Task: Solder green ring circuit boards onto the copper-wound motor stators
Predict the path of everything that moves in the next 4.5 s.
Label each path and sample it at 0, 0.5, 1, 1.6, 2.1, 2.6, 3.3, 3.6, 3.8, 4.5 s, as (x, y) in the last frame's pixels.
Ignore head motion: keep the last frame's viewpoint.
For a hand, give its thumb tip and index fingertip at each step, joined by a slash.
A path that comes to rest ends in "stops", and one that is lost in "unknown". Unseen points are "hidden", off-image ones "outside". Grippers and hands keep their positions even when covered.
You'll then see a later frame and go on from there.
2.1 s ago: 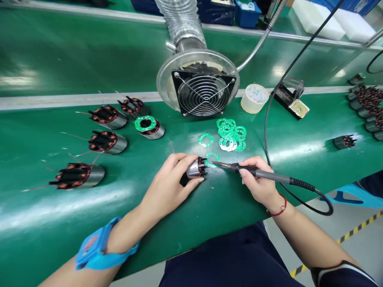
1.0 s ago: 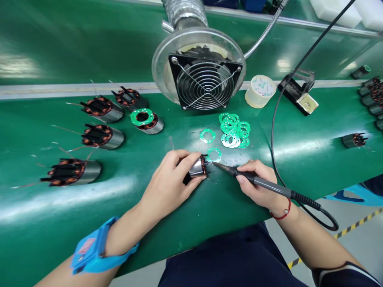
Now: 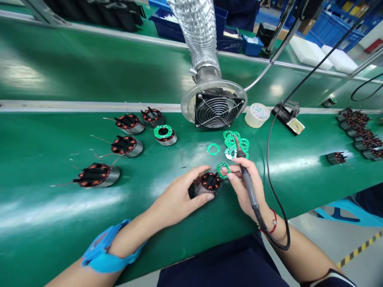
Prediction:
soldering iron: (247, 179) (241, 173) (230, 192) (222, 185) (231, 189) (235, 187) (235, 184) (227, 179) (228, 178) (226, 191)
copper-wound motor stator: (207, 183) (216, 187) (211, 184) (212, 179) (216, 181) (213, 181) (213, 176) (214, 174) (213, 173) (211, 177)
green ring circuit board: (223, 170) (225, 185) (221, 188) (215, 176) (217, 177) (213, 179) (214, 173) (215, 172) (214, 170) (211, 173)
left hand: (211, 192)/(211, 171) (215, 197)/(218, 180) (202, 188)/(214, 176) (206, 184)/(213, 172) (220, 184)/(219, 169) (215, 185)/(222, 173) (219, 179)/(217, 167) (207, 184)/(207, 170) (197, 179)/(198, 181) (206, 175)/(205, 177)
right hand: (228, 175)/(231, 161) (226, 173)/(224, 157) (219, 196)/(217, 174) (216, 183)/(208, 168) (224, 186)/(219, 168) (226, 183)/(227, 166) (226, 180)/(225, 165) (221, 184)/(212, 163) (215, 181)/(212, 163) (214, 189)/(203, 175)

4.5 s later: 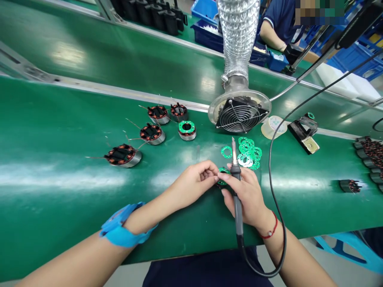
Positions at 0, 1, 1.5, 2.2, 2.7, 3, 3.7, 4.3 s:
soldering iron: (237, 195) (264, 200) (251, 188) (244, 183) (237, 192) (251, 192) (255, 187) (242, 184)
left hand: (219, 176)/(217, 178) (210, 171)/(209, 177) (211, 171)/(209, 177) (212, 171)/(213, 176) (218, 169)/(215, 174) (213, 167)/(211, 172) (213, 166)/(211, 171) (210, 173)/(211, 178)
right hand: (224, 191)/(219, 176) (249, 195)/(244, 185) (237, 185)/(237, 165) (229, 183)/(231, 164) (227, 187)/(221, 172) (238, 185)/(237, 168) (240, 185)/(242, 166) (227, 183)/(230, 163)

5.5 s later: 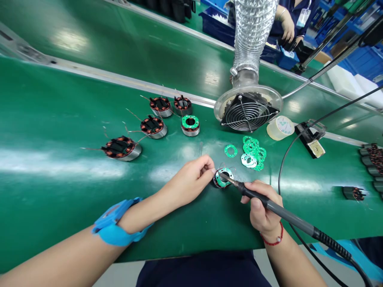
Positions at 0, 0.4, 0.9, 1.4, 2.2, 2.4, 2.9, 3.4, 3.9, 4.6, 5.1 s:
soldering iron: (268, 205) (264, 191) (246, 186) (259, 184) (245, 185) (243, 186) (235, 190) (236, 190) (242, 187) (245, 189) (248, 186)
copper-wound motor stator: (223, 179) (223, 179) (223, 178) (225, 180) (221, 175) (223, 177) (222, 180) (223, 179) (231, 175) (234, 177) (237, 174)
green ring circuit board: (224, 177) (224, 177) (225, 176) (227, 179) (223, 172) (225, 175) (224, 177) (225, 177) (233, 173) (236, 174) (239, 171)
left hand: (214, 169)/(211, 175) (213, 169)/(210, 175) (221, 187)/(222, 168) (224, 189)/(227, 170) (220, 180)/(219, 163) (220, 181)/(222, 165) (216, 184)/(224, 164) (220, 183)/(227, 170) (215, 176)/(217, 175) (219, 172)/(217, 171) (222, 187)/(228, 167)
right hand: (251, 200)/(244, 187) (249, 189)/(256, 169) (230, 181)/(239, 163) (243, 177)/(250, 162) (229, 182)/(237, 164) (228, 181)/(236, 164) (222, 185)/(228, 169) (222, 185)/(227, 169) (228, 181)/(236, 166) (229, 183)/(238, 167) (230, 181)/(241, 166)

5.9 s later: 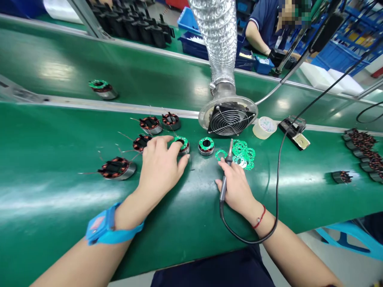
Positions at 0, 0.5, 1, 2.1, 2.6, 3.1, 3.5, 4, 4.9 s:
soldering iron: (226, 177) (225, 173) (243, 178) (242, 178) (234, 181) (233, 177) (256, 189) (256, 187) (249, 203)
stator topped with green board: (182, 145) (197, 154) (210, 140) (186, 132) stops
copper-wound motor stator: (171, 121) (171, 121) (171, 121) (170, 121) (188, 179) (203, 180) (212, 182) (209, 172) (209, 169)
green ring circuit board: (221, 155) (221, 155) (221, 155) (221, 155) (222, 171) stops
left hand: (187, 155)/(182, 148) (198, 160)/(198, 150) (209, 149)/(209, 144) (173, 129)/(168, 122) (182, 183)/(184, 179) (202, 187)/(205, 171) (210, 187)/(221, 172) (209, 179)/(215, 165) (206, 175)/(216, 163)
right hand: (220, 180)/(218, 164) (217, 177)/(218, 161) (231, 177)/(234, 161) (235, 178)/(234, 164) (228, 178)/(222, 167) (229, 179)/(223, 163) (245, 184)/(243, 177) (243, 185)/(241, 181) (237, 196)/(236, 193)

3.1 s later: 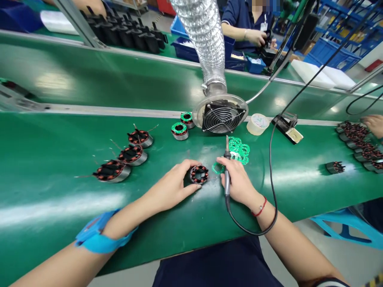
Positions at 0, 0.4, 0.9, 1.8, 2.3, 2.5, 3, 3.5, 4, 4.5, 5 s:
soldering iron: (227, 171) (249, 180) (249, 179) (242, 193) (245, 184) (244, 182) (245, 178) (250, 172) (244, 173) (237, 180) (258, 195)
copper-wound motor stator: (198, 175) (207, 176) (204, 167) (204, 164) (204, 164) (204, 164) (209, 173) (213, 172) (212, 172) (214, 178) (215, 172)
green ring circuit board: (217, 168) (218, 168) (218, 168) (218, 168) (218, 168) (218, 168) (227, 168) (229, 166) (232, 165) (229, 172) (229, 171)
left hand: (199, 183)/(200, 167) (206, 182)/(216, 167) (204, 174)/(209, 161) (201, 171)/(211, 159) (201, 171)/(212, 160) (202, 171)/(211, 160) (213, 182)/(212, 163) (213, 178)/(214, 166) (213, 180)/(211, 160) (214, 185)/(218, 175) (216, 182)/(216, 164)
right hand: (224, 174)/(217, 159) (238, 177)/(236, 170) (237, 178)/(235, 175) (231, 188)/(230, 184) (235, 181)/(235, 172) (233, 180)/(233, 162) (228, 170)/(231, 160) (234, 164)/(238, 155) (235, 167)/(235, 158) (234, 175)/(233, 166) (247, 192)/(248, 187)

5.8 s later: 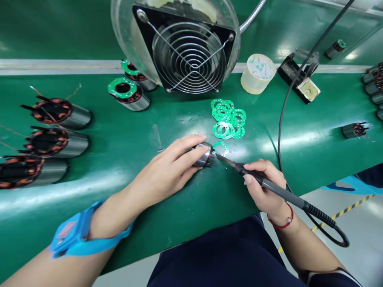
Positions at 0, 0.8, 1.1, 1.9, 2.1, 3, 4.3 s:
soldering iron: (262, 182) (264, 180) (265, 178) (259, 175) (259, 175) (236, 177) (220, 171)
copper-wound motor stator: (204, 155) (205, 154) (205, 155) (188, 174) (189, 173) (201, 169) (199, 162)
green ring circuit board: (220, 149) (220, 149) (220, 149) (221, 159) (225, 158) (223, 175) (207, 157)
left hand: (196, 163)/(206, 149) (196, 161)/(211, 151) (196, 162)/(211, 152) (196, 185)/(186, 147) (197, 183)/(193, 144) (198, 176)/(208, 161) (198, 167)/(204, 150)
right hand: (245, 175)/(245, 171) (247, 175)/(249, 168) (245, 174)/(248, 160) (232, 166)/(242, 144) (233, 167)/(247, 147) (214, 181)/(216, 152) (206, 170)/(202, 149)

